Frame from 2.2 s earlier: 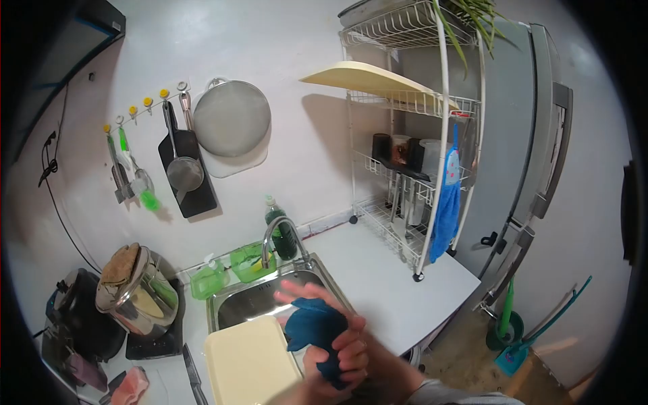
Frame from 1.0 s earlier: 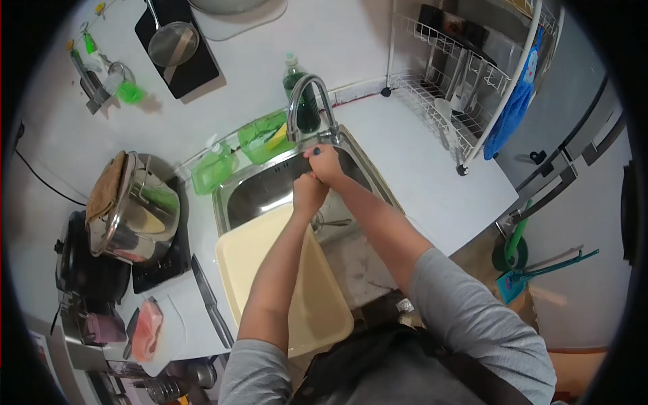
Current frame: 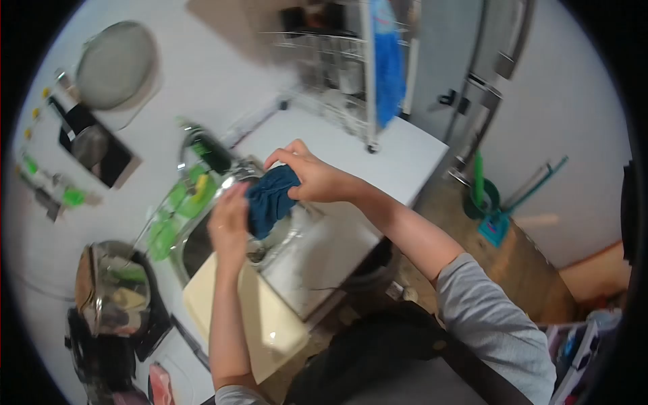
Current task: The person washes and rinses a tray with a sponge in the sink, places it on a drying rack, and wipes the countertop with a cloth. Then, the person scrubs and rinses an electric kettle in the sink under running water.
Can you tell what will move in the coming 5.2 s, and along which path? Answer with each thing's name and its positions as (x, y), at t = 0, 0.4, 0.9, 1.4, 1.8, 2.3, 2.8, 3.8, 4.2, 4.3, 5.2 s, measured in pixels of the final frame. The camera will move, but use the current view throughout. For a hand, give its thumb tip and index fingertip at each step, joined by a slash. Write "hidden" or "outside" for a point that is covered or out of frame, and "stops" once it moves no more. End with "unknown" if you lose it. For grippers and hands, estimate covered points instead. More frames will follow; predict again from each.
dark teal cloth: (269, 200) (441, 202) (498, 158) (425, 162) (383, 129) (434, 158) (351, 245) (330, 142) (312, 108) (312, 108) (270, 139)
left hand: (241, 200)/(243, 187) (414, 199)/(402, 177) (457, 163)/(450, 171) (456, 165)/(436, 147) (379, 109)/(367, 104) (444, 147)/(433, 137) (331, 244)/(325, 229) (348, 126)/(346, 118) (322, 89)/(316, 83) (321, 91)/(313, 85) (277, 129)/(264, 127)
right hand: (296, 192)/(273, 168) (440, 163)/(428, 145) (522, 117)/(513, 98) (483, 171)/(481, 165) (499, 241)/(497, 239) (478, 225)/(473, 223) (471, 235)/(466, 231) (407, 164)/(407, 157) stops

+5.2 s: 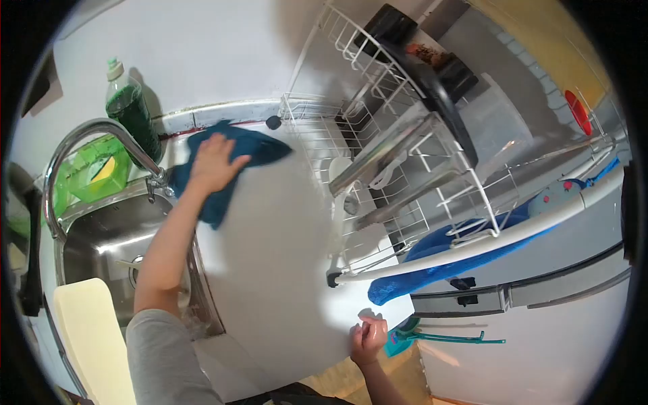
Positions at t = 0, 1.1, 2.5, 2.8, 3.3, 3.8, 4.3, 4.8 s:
dark teal cloth: (223, 162) (253, 232) outside (271, 350) (292, 146) (295, 160) (283, 276) (384, 267)
left hand: (240, 157)/(228, 138) (297, 224)/(291, 192) outside/(217, 384) (246, 335)/(226, 309) (309, 155)/(305, 133) (307, 162)/(312, 148) (287, 276)/(295, 250) (391, 242)/(381, 225)
right hand: (359, 327)/(362, 321) (360, 330)/(360, 322) (365, 341)/(369, 336) (364, 339)/(369, 333) (356, 332)/(358, 322) (354, 329)/(357, 320) (357, 338)/(362, 326) (419, 372)/(425, 365)

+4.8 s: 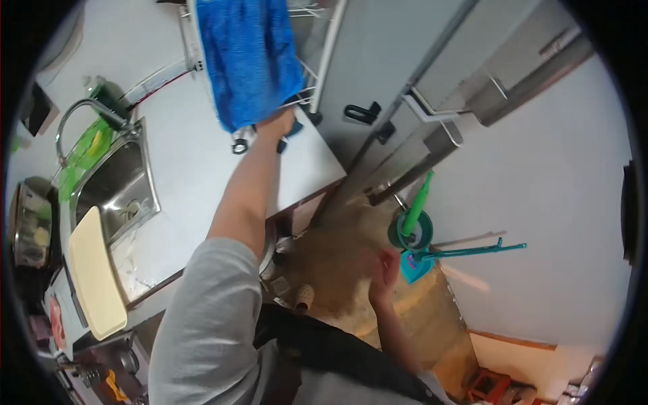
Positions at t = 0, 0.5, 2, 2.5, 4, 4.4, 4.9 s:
dark teal cloth: (288, 130) (290, 184) (340, 109) outside (477, 88) (305, 163) (262, 146)
left hand: (294, 108)/(287, 100) (301, 197)/(297, 173) (329, 100)/(334, 98) unknown
right hand: (375, 257)/(380, 247) (345, 246)/(344, 235) (438, 146)/(457, 136) (431, 148)/(455, 135) stops

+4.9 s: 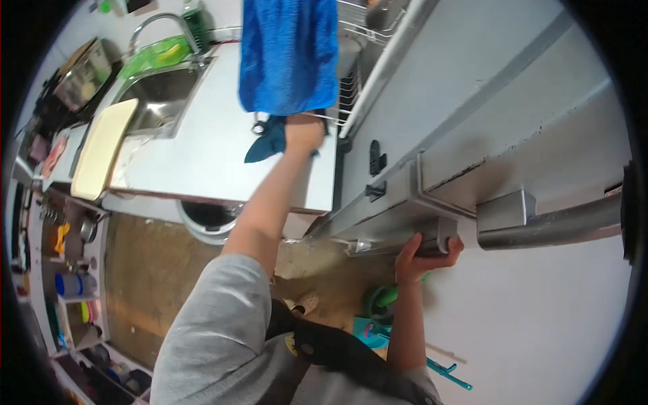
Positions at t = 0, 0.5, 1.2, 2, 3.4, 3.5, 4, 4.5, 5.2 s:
dark teal cloth: (278, 139) (172, 157) (232, 61) (239, 57) (237, 60) (258, 66) (256, 80) (195, 138) (204, 181)
left hand: (316, 128)/(310, 120) (197, 157)/(190, 137) (257, 50)/(259, 42) (264, 53)/(271, 43) (260, 63)/(268, 57) (284, 75)/(293, 69) (274, 96)/(285, 90) (219, 151)/(225, 133) (96, 189)/(99, 185)
right hand: (417, 235)/(452, 238) (419, 234)/(456, 240) (419, 233)/(462, 253) (420, 239)/(460, 257) (415, 226)/(461, 248) (416, 225)/(460, 246) (421, 226)/(462, 244) (358, 285)/(383, 279) (197, 199)/(221, 178)

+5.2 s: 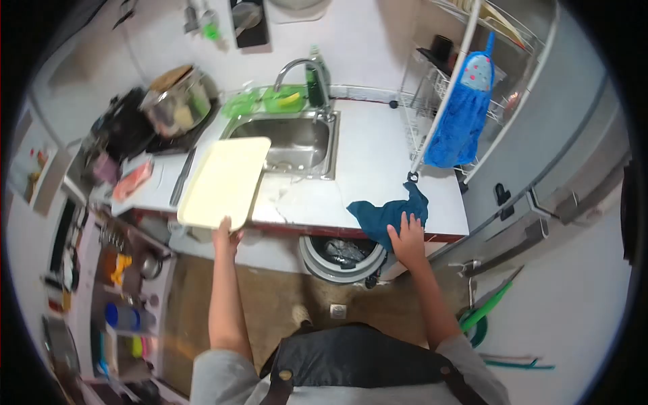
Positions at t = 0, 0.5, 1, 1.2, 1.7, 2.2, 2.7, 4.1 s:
dark teal cloth: (393, 216) (390, 209) (396, 203) (396, 202) (397, 204) (399, 201) (392, 203) (291, 145)
cream plastic tray: (225, 183) (276, 182) (372, 143) (375, 137) (374, 138) (402, 136) (418, 137) (418, 137)
large kitchen knife: (182, 177) (182, 177) (182, 177) (182, 177) (182, 177) (182, 177) (182, 177) (263, 148)
left hand: (230, 219)/(226, 217) (227, 209)/(231, 202) (356, 183)/(350, 177) (332, 141)/(325, 130) (337, 142)/(331, 140) (382, 148)/(378, 137) (375, 145)/(371, 131) (244, 175)/(250, 152)
right hand: (390, 229)/(406, 213) (380, 211)/(404, 198) (381, 212)/(405, 198) (381, 211)/(404, 197) (382, 210)/(404, 195) (381, 212)/(402, 194) (379, 215)/(398, 196) (296, 134)/(293, 133)

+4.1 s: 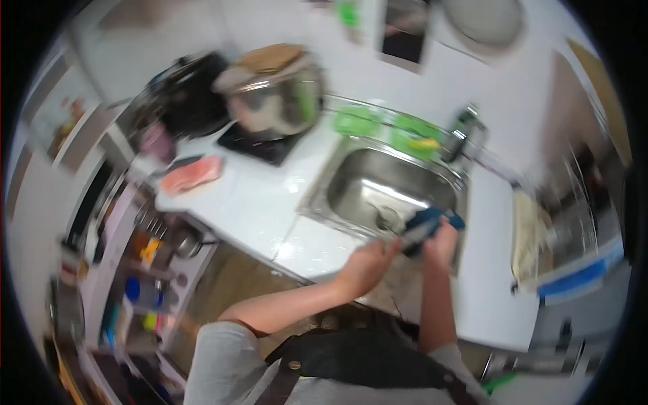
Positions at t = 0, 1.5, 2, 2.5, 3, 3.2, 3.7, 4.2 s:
dark teal cloth: (430, 225) (265, 209) (332, 150) (334, 228) (423, 235) (446, 228) (482, 256) (478, 205)
left hand: (378, 261)/(396, 236) (121, 132)/(119, 127) (130, 196)/(131, 192) (217, 152)/(222, 152) (343, 213)/(348, 212) (396, 235)/(405, 231) (485, 277)/(495, 262) (484, 223)/(486, 205)
right hand: (441, 215)/(436, 210) (246, 221)/(258, 203) (305, 143)/(313, 132) (328, 238)/(339, 223) (423, 231)/(427, 238) (458, 226)/(462, 228) (499, 317)/(505, 310) (503, 325)/(504, 320)

